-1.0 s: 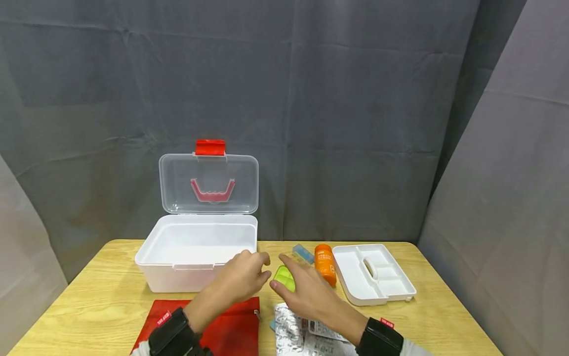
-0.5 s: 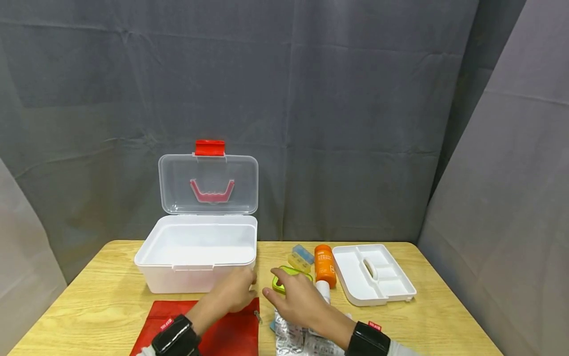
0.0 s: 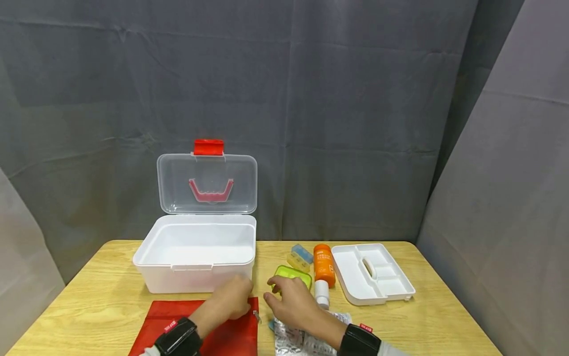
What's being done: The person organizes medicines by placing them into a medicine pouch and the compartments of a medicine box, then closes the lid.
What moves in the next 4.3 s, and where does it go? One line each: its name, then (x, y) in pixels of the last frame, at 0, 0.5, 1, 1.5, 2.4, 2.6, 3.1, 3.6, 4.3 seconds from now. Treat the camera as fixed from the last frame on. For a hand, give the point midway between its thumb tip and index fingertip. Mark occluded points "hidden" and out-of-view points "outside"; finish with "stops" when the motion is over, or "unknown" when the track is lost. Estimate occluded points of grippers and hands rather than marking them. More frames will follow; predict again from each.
red zippered pouch: (213, 334) (212, 335) (212, 334) (212, 330) (215, 327) (216, 327) (218, 325) (221, 326) (231, 322)
left hand: (256, 299) (256, 298) (256, 294) (258, 291) (268, 287) (269, 285) (270, 284) (273, 281) (292, 293)
right hand: (273, 288) (273, 290) (274, 289) (274, 290) (273, 297) (275, 297) (281, 299) (285, 298) (290, 282)

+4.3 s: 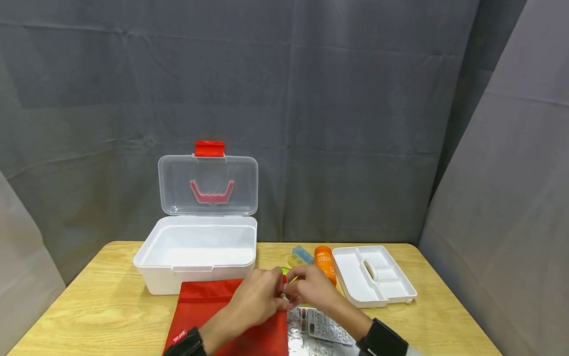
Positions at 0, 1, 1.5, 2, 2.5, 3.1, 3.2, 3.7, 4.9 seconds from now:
red zippered pouch: (231, 324) (239, 325) (241, 325) (243, 325) (245, 326) (251, 326) (254, 325) (261, 323) (279, 311)
left hand: (293, 295) (297, 294) (294, 293) (291, 294) (293, 294) (279, 297) (274, 299) (252, 297) (221, 287)
right hand: (290, 284) (294, 282) (295, 282) (296, 282) (297, 286) (305, 286) (308, 288) (320, 286) (340, 279)

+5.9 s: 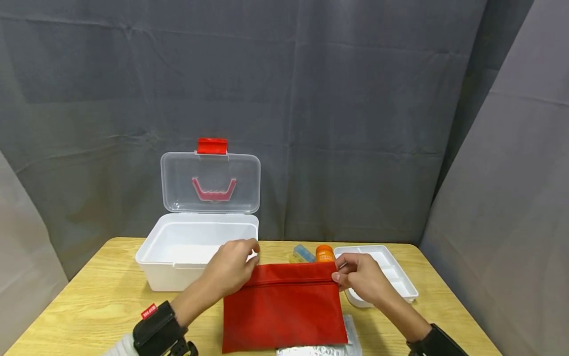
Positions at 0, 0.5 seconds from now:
left hand: (267, 254) (294, 257)

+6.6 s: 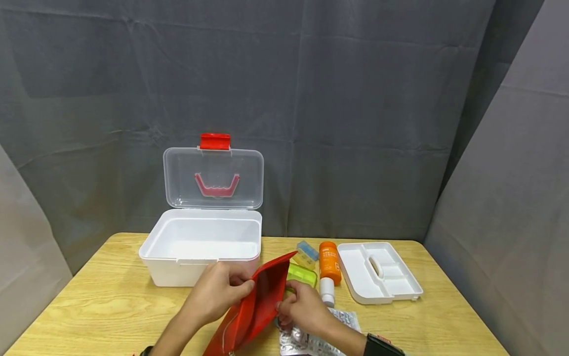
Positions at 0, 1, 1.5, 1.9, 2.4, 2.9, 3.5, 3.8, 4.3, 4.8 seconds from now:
silver foil blister pack: (293, 332) (293, 332) (292, 325) (291, 324) (294, 301) (311, 275) (292, 282) (285, 288) (275, 285) (272, 285)
right hand: (285, 293) (299, 297) (300, 307) (302, 301) (313, 279) (334, 258) (317, 264) (308, 270) (293, 272) (293, 270)

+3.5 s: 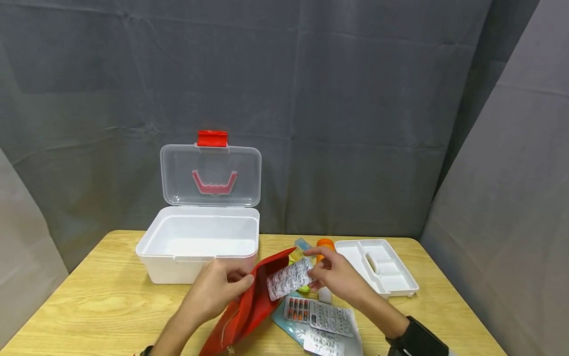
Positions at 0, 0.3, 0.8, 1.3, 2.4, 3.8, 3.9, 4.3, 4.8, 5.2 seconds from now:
silver foil blister pack: (290, 279) (283, 284) (273, 282) (270, 282) hidden hidden hidden hidden hidden hidden
blister pack of orange capsules: (308, 311) (308, 311) (308, 311) (308, 311) (308, 311) (298, 307) (298, 306) (298, 303) (303, 303) (300, 298)
right hand: (314, 260) (306, 267) (291, 269) (290, 267) (297, 289) (297, 298) (296, 295) (301, 280) (304, 281) (308, 277)

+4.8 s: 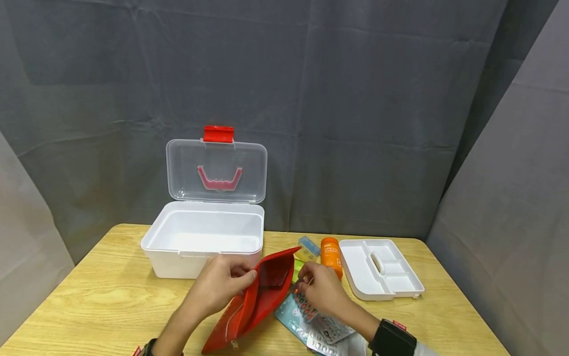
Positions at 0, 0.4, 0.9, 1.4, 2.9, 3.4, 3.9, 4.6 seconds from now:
blister pack of orange capsules: (307, 302) (304, 297) (304, 291) (301, 296) (271, 296) (266, 301) (266, 299) (266, 296)
right hand: (308, 279) (312, 276) (314, 268) (308, 272) (290, 276) (287, 287) stops

